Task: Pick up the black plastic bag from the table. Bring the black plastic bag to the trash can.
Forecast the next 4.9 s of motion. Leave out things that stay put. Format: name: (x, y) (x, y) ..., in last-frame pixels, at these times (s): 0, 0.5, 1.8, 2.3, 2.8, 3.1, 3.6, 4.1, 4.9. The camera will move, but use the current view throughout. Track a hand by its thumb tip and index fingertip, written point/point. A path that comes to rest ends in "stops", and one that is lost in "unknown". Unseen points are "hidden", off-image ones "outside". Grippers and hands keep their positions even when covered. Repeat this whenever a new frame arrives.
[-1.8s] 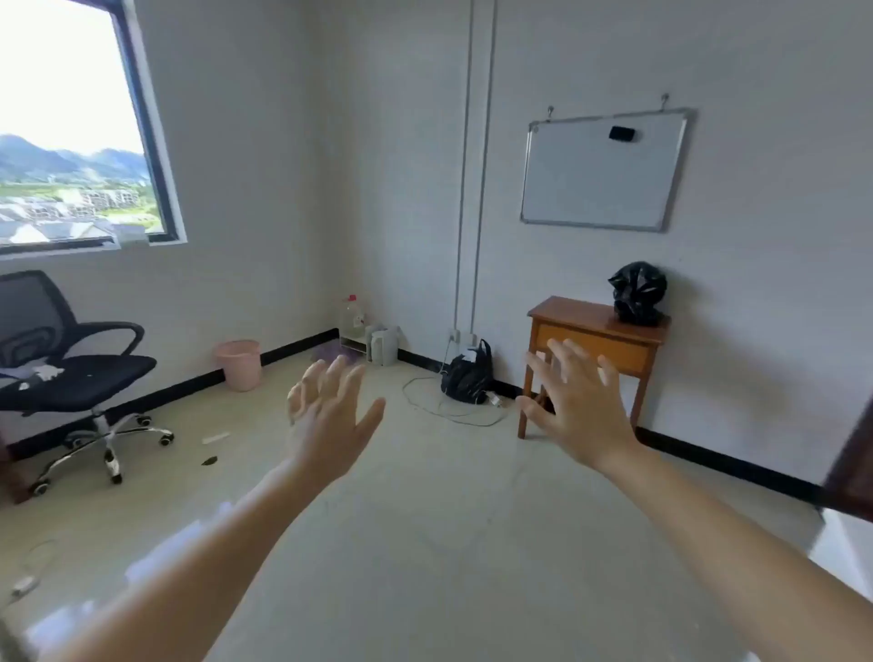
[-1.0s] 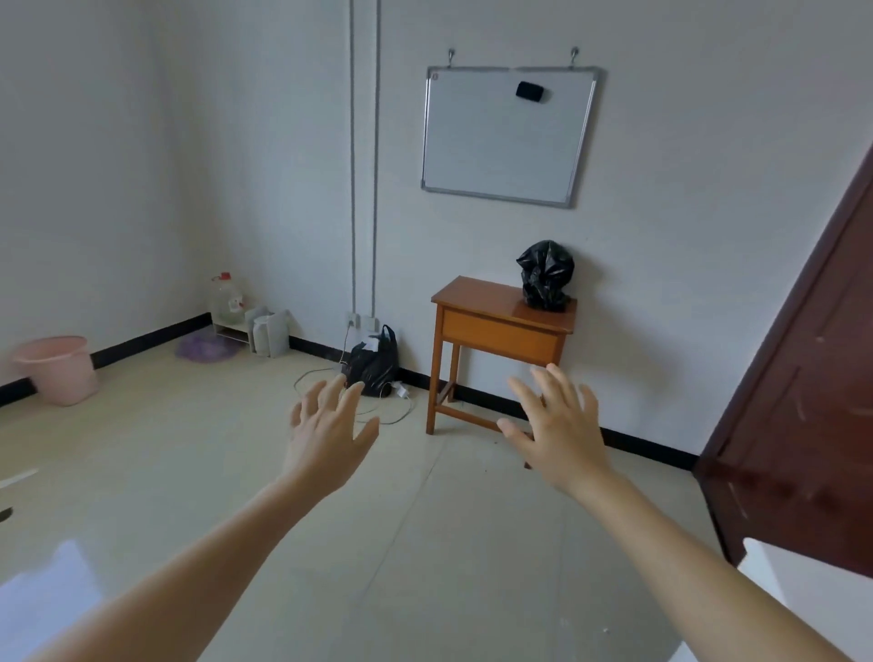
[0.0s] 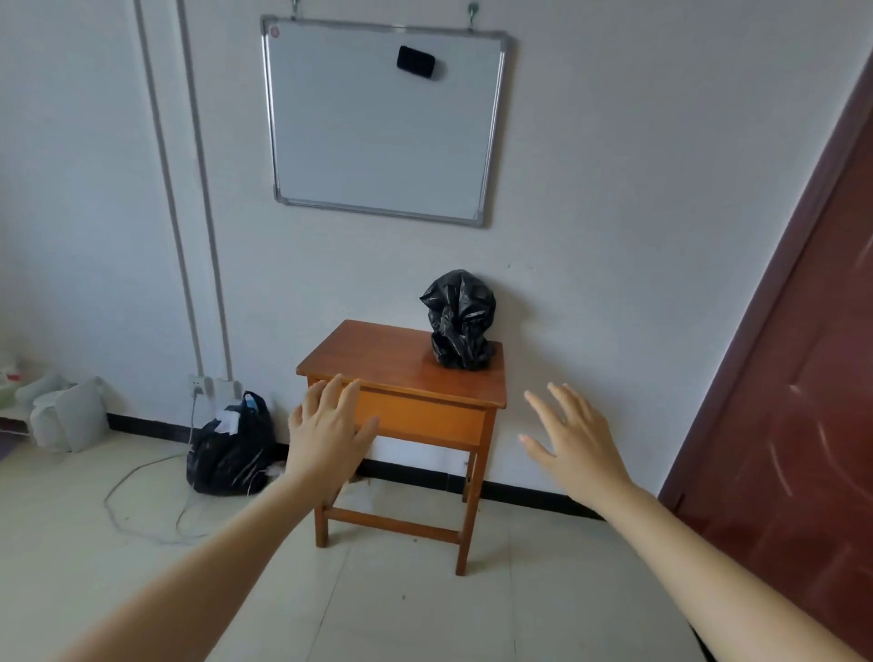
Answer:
black plastic bag: (460, 319) (460, 319) (460, 319) (464, 324) (431, 343) (411, 373) (307, 457) (49, 496) outside
left hand: (374, 409)/(359, 375) (386, 345)/(369, 329) (481, 324)/(451, 313) (467, 350)/(439, 333) (431, 356)/(407, 358) (402, 398)/(398, 392) (276, 500)/(275, 495) outside outside
right hand: (523, 430)/(525, 382) (487, 353)/(488, 328) (484, 312)/(478, 302) (471, 313)/(451, 300) (433, 327)/(431, 325) (391, 343)/(397, 338) (279, 406)/(288, 398) (34, 429)/(43, 422) outside

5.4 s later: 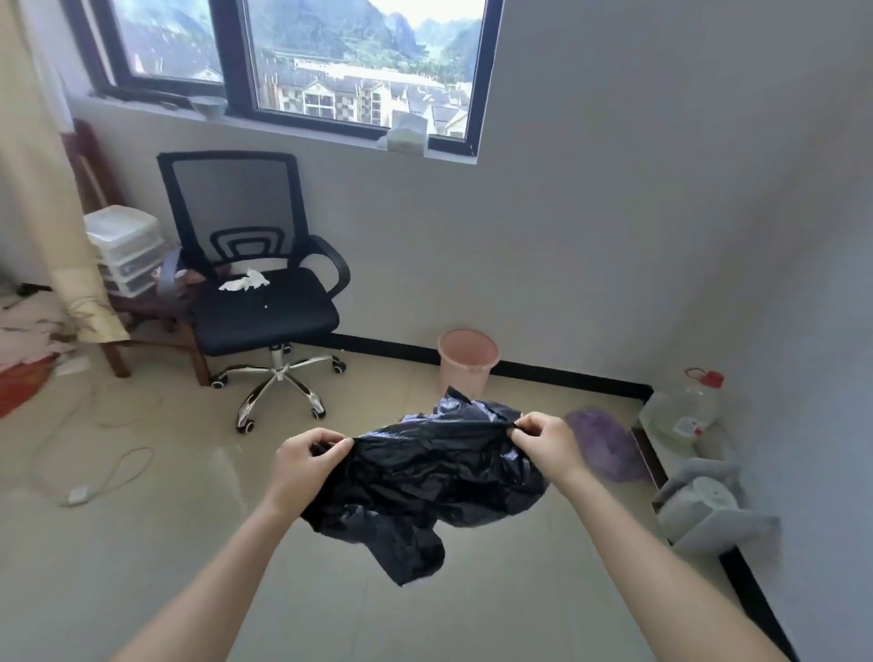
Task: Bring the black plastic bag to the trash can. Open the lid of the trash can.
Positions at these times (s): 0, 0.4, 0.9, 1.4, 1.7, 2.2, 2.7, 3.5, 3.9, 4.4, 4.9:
black plastic bag: (426, 478) (426, 372) (472, 322) (502, 316) (487, 322) (477, 348) (471, 407) stops
pink ring lid of the trash can: (468, 347) (468, 347) (468, 347) (468, 347) (468, 347) (468, 347) (468, 347) (468, 347) (464, 354) (466, 328) (464, 309)
left hand: (348, 445)/(349, 450) (374, 350)/(374, 354) (437, 310)/(437, 311) (461, 309)/(462, 312) (451, 314)/(452, 316) (447, 334)/(448, 339) (427, 396)/(425, 396) (454, 378)/(453, 368) (445, 398)/(443, 379) (445, 388)/(445, 377) (447, 370)/(446, 368)
right hand: (509, 434)/(509, 439) (487, 360)/(486, 360) (526, 332)/(525, 332) (537, 323)/(539, 323) (522, 328)/(521, 327) (512, 348)/(511, 352) (497, 412)/(499, 414) (474, 372)/(468, 361) (465, 372)/(460, 367) (473, 328)/(464, 322) (477, 305)/(472, 289)

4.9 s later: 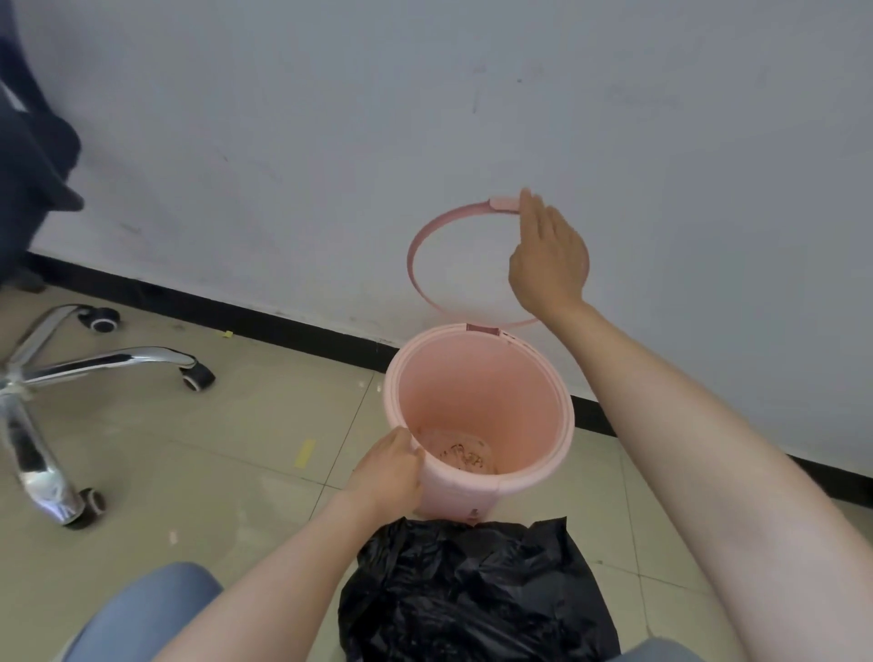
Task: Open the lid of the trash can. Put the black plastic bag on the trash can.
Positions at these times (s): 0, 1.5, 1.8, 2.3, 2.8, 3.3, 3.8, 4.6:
black plastic bag: (475, 598) (475, 598) (485, 619) outside outside (534, 477) (460, 469) (493, 453)
left hand: (411, 465)/(413, 449) (478, 602)/(482, 546) (504, 603)/(506, 535) (546, 591)/(508, 525) (598, 591)/(589, 548) (517, 430)/(490, 346) (453, 417)/(432, 365) (437, 368)/(423, 331)
right hand: (537, 255)/(525, 194) (531, 617)/(543, 596) outside outside (618, 636)/(667, 624) (604, 430)/(630, 373) (490, 423)/(502, 384) (504, 418)/(499, 399)

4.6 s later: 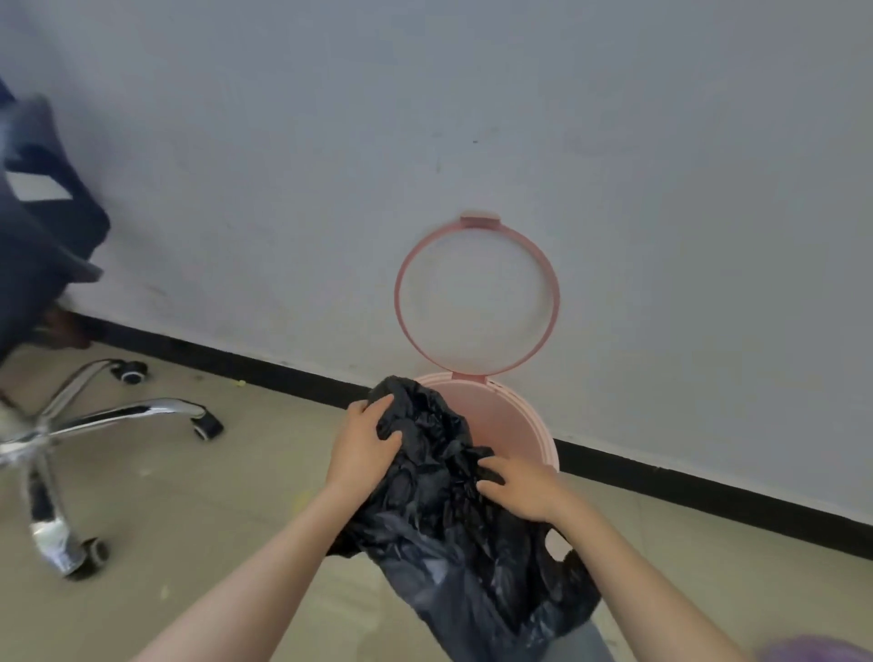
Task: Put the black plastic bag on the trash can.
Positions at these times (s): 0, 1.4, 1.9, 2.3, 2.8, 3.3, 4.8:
black plastic bag: (450, 519) (427, 472) (423, 472) (401, 449) (439, 469) (434, 422) (471, 395)
left hand: (399, 424)/(389, 385) (385, 418)/(354, 384) (353, 434)/(361, 444) (271, 383)/(275, 379) (353, 450)/(323, 378) (315, 375)/(307, 348) (405, 450)/(409, 444)
right hand: (475, 477)/(476, 454) (491, 566)/(480, 567) (485, 534)/(467, 502) (486, 537)/(469, 483) (518, 499)/(513, 485) (535, 407)/(553, 352) (524, 497)/(517, 451)

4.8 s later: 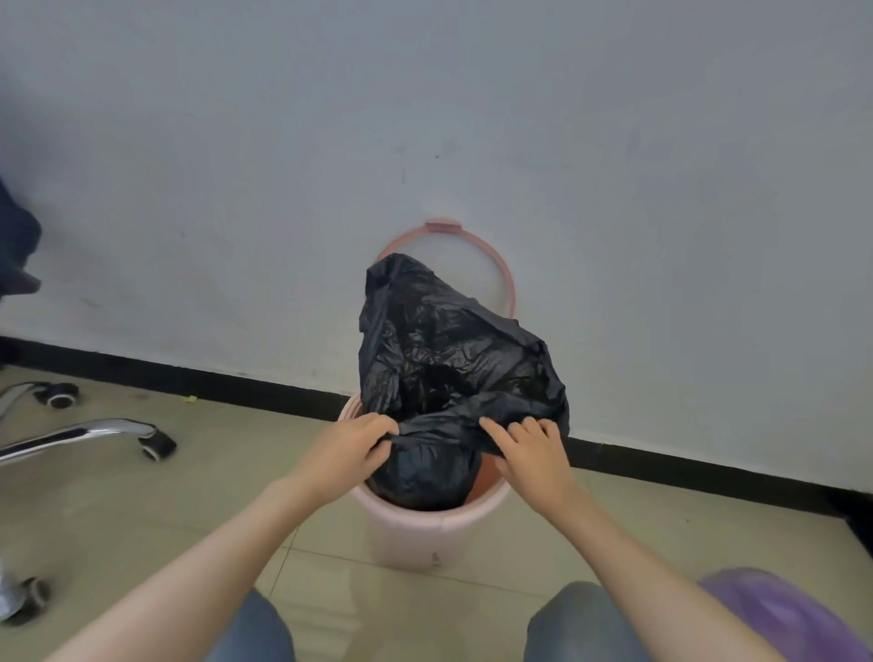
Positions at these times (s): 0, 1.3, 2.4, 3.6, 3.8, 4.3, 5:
black plastic bag: (447, 382) (439, 410) (442, 447) (418, 453) (402, 451) (391, 456) (432, 479)
left hand: (394, 434)/(394, 431) (299, 512)/(336, 478) (454, 552)/(452, 498) (375, 427)/(350, 402) (356, 435)/(335, 404) (358, 422)/(353, 383) (382, 450)/(358, 424)
right hand: (497, 472)/(489, 431) (547, 483)/(529, 487) (488, 492)/(490, 469) (484, 459)/(487, 409) (472, 455)/(477, 405) (460, 459)/(461, 407) (472, 423)/(473, 388)

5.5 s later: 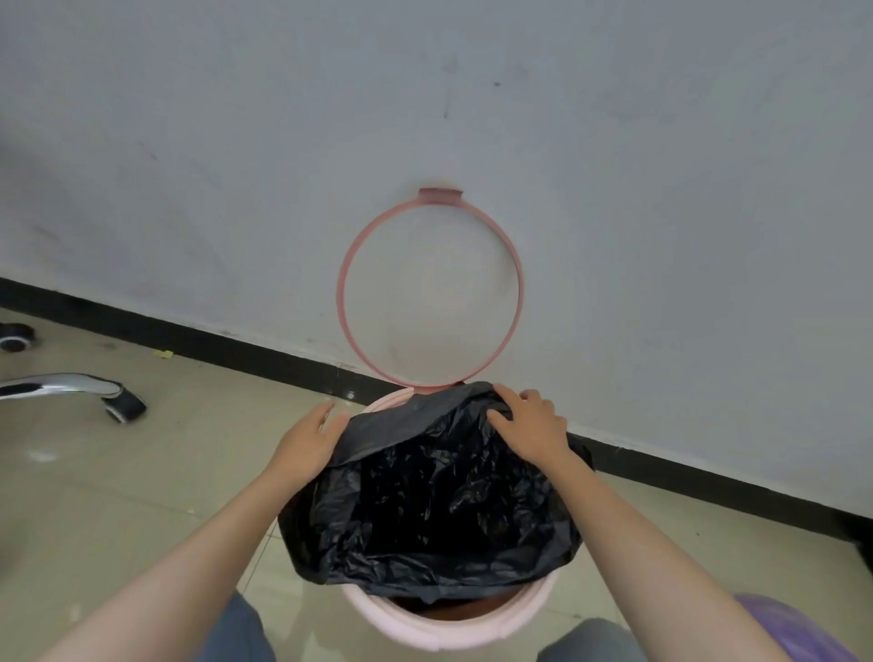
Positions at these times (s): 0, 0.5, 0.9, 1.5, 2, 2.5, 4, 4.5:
black plastic bag: (434, 498) (438, 494) (428, 488) (441, 510) (447, 528) (436, 514) (445, 518) (440, 536)
left hand: (347, 412)/(336, 400) (366, 407)/(366, 410) (338, 389)/(334, 391) (379, 608)/(364, 611) (367, 563)/(347, 532) (389, 448)/(358, 436) (345, 644)/(380, 596) outside
right hand: (487, 408)/(494, 381) (502, 463)/(519, 419) (523, 499)/(532, 462) (539, 612)/(537, 617) (564, 576)/(552, 587) (506, 467)/(530, 426) outside/(488, 648) outside

